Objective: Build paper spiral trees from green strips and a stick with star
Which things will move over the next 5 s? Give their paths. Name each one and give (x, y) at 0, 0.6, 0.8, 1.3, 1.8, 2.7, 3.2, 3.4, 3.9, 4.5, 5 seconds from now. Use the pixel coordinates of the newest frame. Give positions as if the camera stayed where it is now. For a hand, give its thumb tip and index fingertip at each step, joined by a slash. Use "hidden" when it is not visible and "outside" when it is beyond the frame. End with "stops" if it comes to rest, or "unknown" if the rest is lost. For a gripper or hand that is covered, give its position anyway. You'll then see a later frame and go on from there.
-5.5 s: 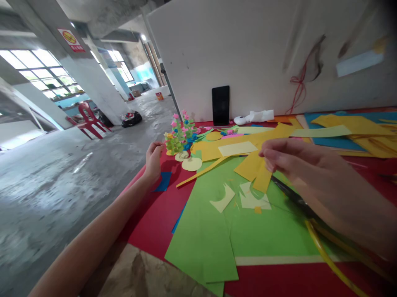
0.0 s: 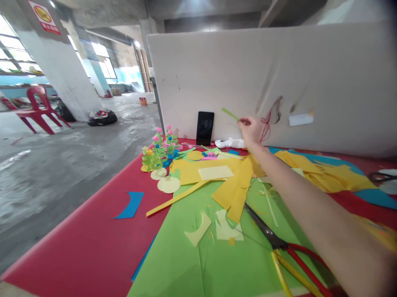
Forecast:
green paper strip: (232, 116) (291, 166) (271, 247) (264, 269) outside outside outside outside outside outside outside
right hand: (236, 119)/(238, 116) (284, 155)/(285, 160) (258, 213)/(258, 214) (255, 214)/(259, 225) (275, 214)/(292, 247) (302, 222)/(306, 217) (305, 222)/(305, 227) (309, 220)/(306, 222) (311, 217)/(304, 217) (297, 223)/(299, 218) (297, 226)/(295, 221)

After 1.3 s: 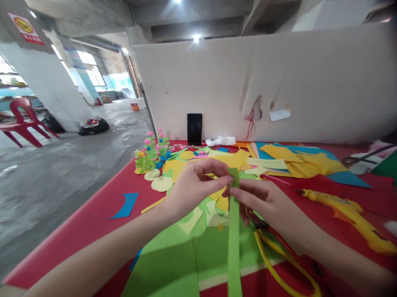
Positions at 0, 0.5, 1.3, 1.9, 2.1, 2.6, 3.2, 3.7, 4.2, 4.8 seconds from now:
green paper strip: (234, 235) (252, 250) (249, 250) (249, 251) (255, 251) (255, 251) (253, 250) (255, 252) (251, 253) (252, 262)
left hand: (235, 179)/(230, 178) (246, 189)/(254, 183) (246, 197)/(252, 184) (249, 202)/(254, 192) (256, 198)/(257, 190) (252, 193)/(252, 187) (253, 203)/(256, 191) (248, 203)/(255, 194) (247, 201)/(254, 191) (261, 218)/(262, 184)
right hand: (227, 194)/(232, 203) (241, 191)/(254, 215) (257, 192)/(256, 187) (259, 193)/(256, 195) (262, 190)/(258, 192) (263, 188)/(256, 188) (257, 196)/(254, 190) (257, 199)/(251, 192) (256, 190)/(252, 187) (265, 209)/(254, 197)

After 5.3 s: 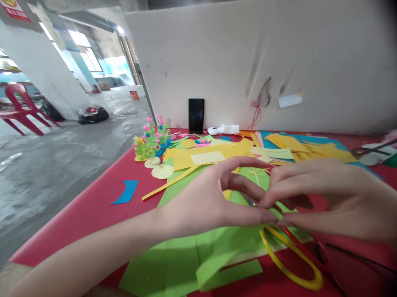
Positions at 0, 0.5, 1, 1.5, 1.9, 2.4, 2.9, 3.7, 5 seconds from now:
green paper strip: (217, 260) (212, 235) (220, 246) (214, 239) (208, 238) (207, 234) (207, 229) (208, 236) (211, 221)
left hand: (282, 223)/(272, 168) (251, 186)/(265, 154) (275, 205)/(269, 202) (270, 197)/(257, 191) (262, 191)/(252, 190) (266, 192)/(258, 191) (265, 193)/(264, 188) (268, 198)/(253, 193) (261, 181)/(260, 183)
right hand: (276, 216)/(266, 210) (275, 202)/(268, 196) (268, 199)/(259, 199) (270, 196)/(260, 195) (262, 192)/(255, 188) (262, 189)/(254, 184) (260, 194)/(251, 181) (262, 191)/(253, 189) (258, 194)/(252, 177)

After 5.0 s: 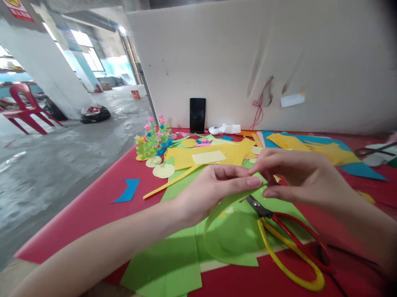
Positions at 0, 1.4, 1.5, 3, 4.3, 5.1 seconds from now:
green paper strip: (212, 220) (209, 225) (212, 227) (221, 235) (223, 224) (230, 219)
left hand: (263, 181)/(261, 183) (268, 198)/(264, 196) (267, 192)/(265, 192) (268, 198)/(263, 199) (260, 179)/(257, 186) (256, 170)/(255, 168)
right hand: (260, 194)/(254, 177) (263, 198)/(259, 190) (263, 197)/(256, 186) (265, 203)/(257, 190) (259, 184)/(252, 170) (263, 170)/(260, 169)

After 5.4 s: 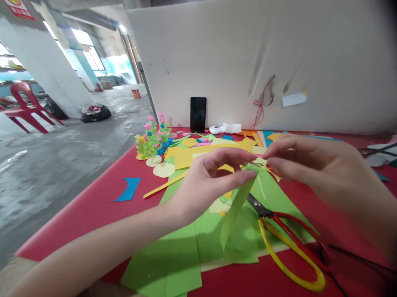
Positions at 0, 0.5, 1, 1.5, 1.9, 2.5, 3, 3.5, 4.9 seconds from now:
green paper strip: (234, 210) (232, 235) (254, 222) (262, 204) (267, 183) (276, 182) (277, 182) (281, 183) (285, 188)
left hand: (258, 174)/(257, 161) (243, 180)/(267, 167) (266, 188)/(268, 169) (269, 178)/(269, 183) (266, 176)/(274, 175) (265, 178)/(285, 174) (262, 172)/(266, 177) (267, 179)/(286, 178) (268, 183)/(286, 187)
right hand: (265, 161)/(264, 161) (251, 185)/(249, 181) (266, 173)/(264, 167) (269, 183)/(266, 173) (274, 186)/(260, 173) (272, 179)/(262, 172) (260, 177)/(262, 165) (272, 182)/(269, 174) (278, 190)/(268, 172)

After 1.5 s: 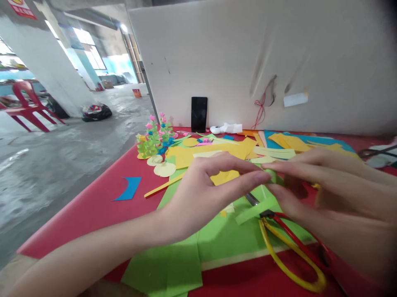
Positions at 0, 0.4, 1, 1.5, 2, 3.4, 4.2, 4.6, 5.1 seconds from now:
green paper strip: (264, 205) (269, 183) (278, 183) (280, 182) (283, 183) (287, 189) (274, 190) (280, 183) (289, 192)
left hand: (271, 178)/(271, 183) (268, 176)/(276, 175) (267, 178)/(287, 175) (264, 172)/(268, 177) (269, 179)/(288, 178) (270, 184)/(289, 188) (267, 180)/(258, 178) (266, 177)/(272, 180) (268, 185)/(279, 181)
right hand: (271, 183)/(268, 174) (276, 186)/(262, 173) (274, 179)/(264, 172) (262, 177)/(264, 165) (274, 182)/(272, 174) (280, 190)/(270, 172) (283, 171)/(269, 185) (271, 180)/(267, 171) (268, 183)/(266, 177)

